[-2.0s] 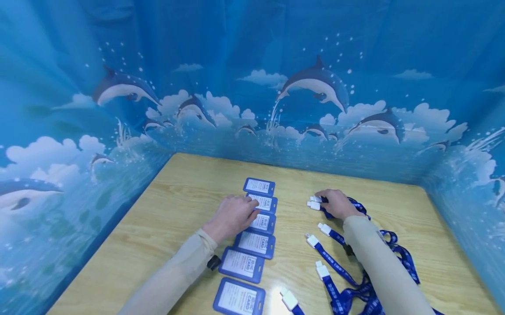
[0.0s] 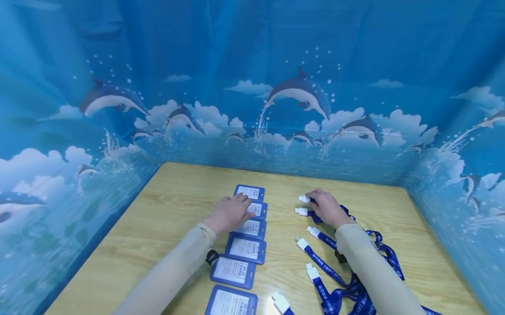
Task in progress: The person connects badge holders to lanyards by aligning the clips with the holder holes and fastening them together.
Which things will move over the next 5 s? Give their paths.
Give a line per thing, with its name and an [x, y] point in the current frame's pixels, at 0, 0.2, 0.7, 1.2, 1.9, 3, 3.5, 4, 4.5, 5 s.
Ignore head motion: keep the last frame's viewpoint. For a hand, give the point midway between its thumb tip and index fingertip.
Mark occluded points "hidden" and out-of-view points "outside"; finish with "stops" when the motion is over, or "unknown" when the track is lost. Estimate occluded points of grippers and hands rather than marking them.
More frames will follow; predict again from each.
blue lanyard with white clip: [305, 199] [305, 200] [305, 202] [304, 202] [300, 201] [299, 198] [297, 198] [296, 197] stops
right hand: [306, 200] [306, 201] [306, 203] [305, 203] [302, 201] [300, 199] [298, 198] stops

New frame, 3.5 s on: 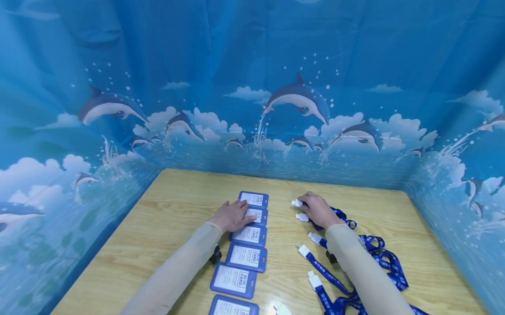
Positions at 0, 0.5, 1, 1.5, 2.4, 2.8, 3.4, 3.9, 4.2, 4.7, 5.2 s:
blue badge holder: [254, 199] hidden hidden hidden hidden hidden hidden hidden hidden hidden [266, 202]
blue lanyard with white clip: [297, 203] [296, 202] [295, 202] [293, 202] [292, 203] [291, 204] [291, 205] [290, 204] stops
right hand: [299, 203] [297, 203] [297, 204] [295, 203] [293, 205] [293, 205] [291, 206] [290, 205] stops

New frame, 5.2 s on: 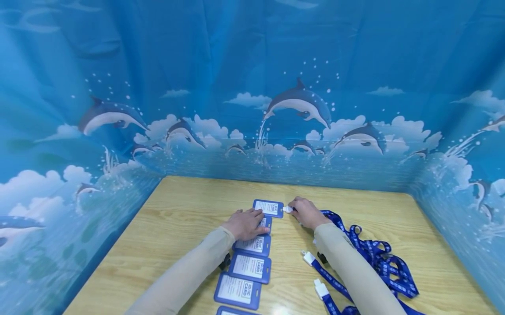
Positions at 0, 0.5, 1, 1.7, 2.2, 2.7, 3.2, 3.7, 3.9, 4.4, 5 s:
left hand: [266, 222] [270, 220] [273, 223] [275, 225] [275, 223] [275, 220] [279, 205] [282, 220] [278, 221] [270, 228] [265, 232]
right hand: [289, 210] [290, 212] [290, 210] [288, 208] [289, 209] [301, 205] [307, 219] [304, 223] [304, 221] stops

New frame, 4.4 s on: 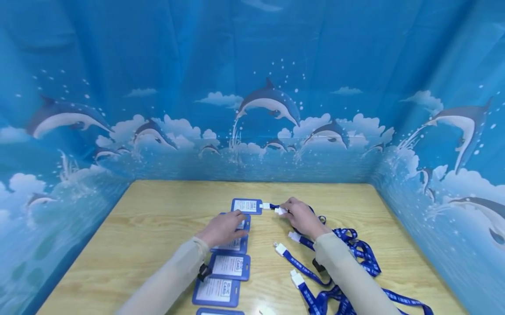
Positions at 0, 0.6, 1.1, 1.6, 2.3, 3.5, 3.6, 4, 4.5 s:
blue lanyard with white clip: [280, 211] [281, 213] [280, 213] [278, 214] [277, 216] [275, 217] stops
left hand: [247, 226] [242, 230] [241, 234] [242, 235] [243, 236] [246, 236] stops
right hand: [279, 212] [280, 213] [279, 213] [277, 214] [275, 216] [274, 218] stops

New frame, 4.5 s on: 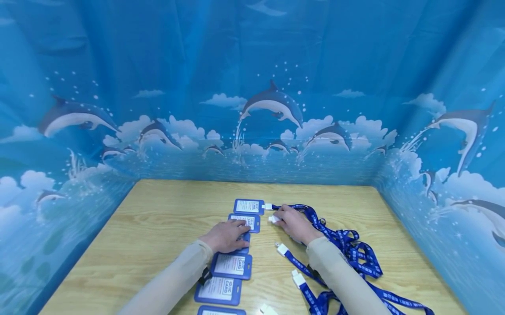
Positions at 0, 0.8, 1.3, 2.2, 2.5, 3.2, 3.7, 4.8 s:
right hand: [273, 220] [272, 221] [270, 222] [268, 225] [267, 226] [266, 225] [266, 223] [290, 224]

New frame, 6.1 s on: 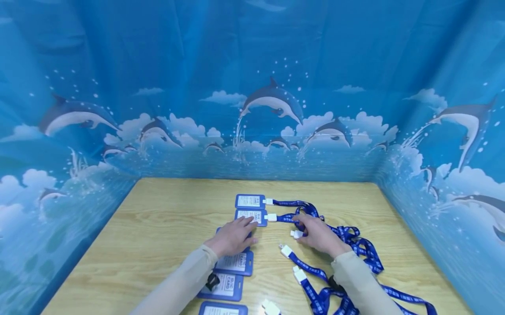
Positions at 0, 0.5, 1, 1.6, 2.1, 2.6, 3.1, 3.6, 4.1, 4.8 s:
blue badge holder: [245, 249] [245, 249] [246, 236] [245, 237] [248, 235] [249, 234] [250, 234] [252, 234] [254, 232] hidden
blue lanyard with white clip: [297, 234] [297, 227] [296, 225] [293, 226] [290, 227] [289, 227] [288, 228] [285, 228] [283, 229] [276, 231]
left hand: [258, 231] [256, 234] [249, 243] [249, 244] [254, 240] [254, 242] unknown
right hand: [294, 230] [295, 227] [295, 227] [292, 227] [290, 229] [288, 229] [288, 229] [284, 230] [283, 231] [275, 233]

